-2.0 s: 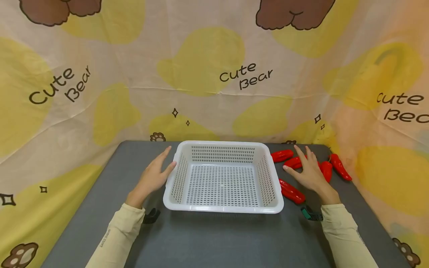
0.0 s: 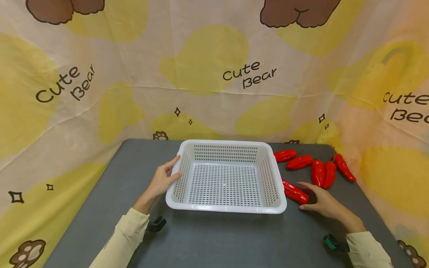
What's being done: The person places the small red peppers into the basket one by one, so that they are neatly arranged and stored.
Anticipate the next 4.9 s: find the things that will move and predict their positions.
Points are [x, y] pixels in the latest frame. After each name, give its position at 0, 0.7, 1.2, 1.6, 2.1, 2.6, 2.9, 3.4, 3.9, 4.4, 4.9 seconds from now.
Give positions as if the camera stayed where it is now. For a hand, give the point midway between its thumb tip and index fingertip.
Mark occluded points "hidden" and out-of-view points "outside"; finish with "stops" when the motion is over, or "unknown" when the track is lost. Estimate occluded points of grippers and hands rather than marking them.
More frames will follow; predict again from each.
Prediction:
small red pepper: [295, 193] [293, 191] [296, 182] [303, 176] [308, 163] [306, 155] [295, 145] [271, 137] [249, 132] [234, 130] [229, 138]
right hand: [296, 196] [297, 197] [304, 186] [314, 176] [319, 163] [317, 150] [307, 140] [282, 130] [262, 122] [247, 120] [240, 126]

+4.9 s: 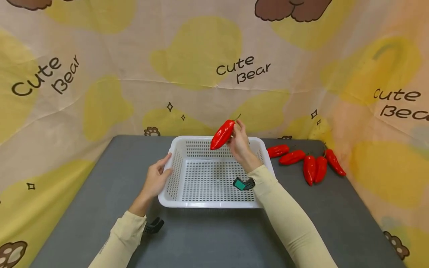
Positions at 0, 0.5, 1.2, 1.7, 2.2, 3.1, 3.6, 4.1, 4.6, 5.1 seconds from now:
small red pepper: [223, 135] [224, 140] [219, 145] [212, 146] [199, 153] [184, 178] stops
right hand: [234, 122] [228, 124] [221, 130] [208, 136] [193, 145] [179, 168] [180, 168] [181, 171] [182, 172] [185, 163]

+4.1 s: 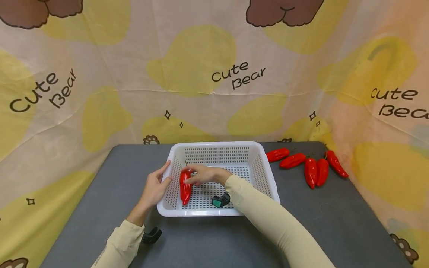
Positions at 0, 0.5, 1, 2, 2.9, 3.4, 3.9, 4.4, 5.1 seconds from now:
small red pepper: [278, 155] [278, 155] [278, 155] [278, 155] [278, 155] [271, 154] [275, 155] [275, 155] [273, 142]
right hand: [180, 179] [181, 179] [184, 170] [241, 128] [275, 146] [270, 148] [272, 155] [271, 151] [271, 136]

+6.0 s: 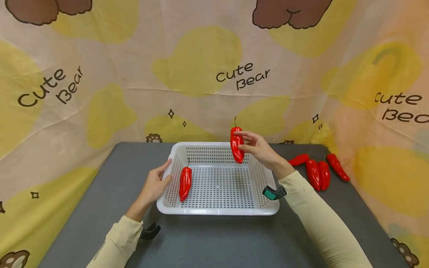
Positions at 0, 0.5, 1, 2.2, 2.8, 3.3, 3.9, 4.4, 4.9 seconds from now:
small red pepper: [237, 144] [219, 147] [203, 158] [199, 184] stops
right hand: [234, 140] [215, 143] [197, 153] [193, 176] [192, 178] [192, 176] [195, 167] [204, 155] [220, 146]

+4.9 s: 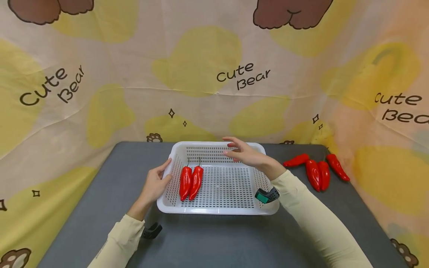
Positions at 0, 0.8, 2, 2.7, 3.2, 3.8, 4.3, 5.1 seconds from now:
small red pepper: [296, 161] [296, 161] [296, 161] [296, 161] [289, 160] [291, 158] [297, 154] [297, 149]
right hand: [220, 146] [253, 141] [292, 150] [291, 154] [287, 158] [290, 156] [297, 149] [297, 141]

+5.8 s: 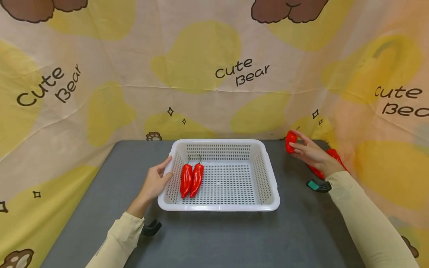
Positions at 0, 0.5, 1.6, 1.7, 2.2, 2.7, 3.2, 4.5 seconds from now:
small red pepper: [291, 142] [276, 138] [231, 139] [229, 138] [213, 142] [211, 153] [210, 166] [207, 180]
right hand: [289, 136] [275, 133] [228, 134] [225, 133] [211, 138] [207, 151] [204, 163] [204, 172]

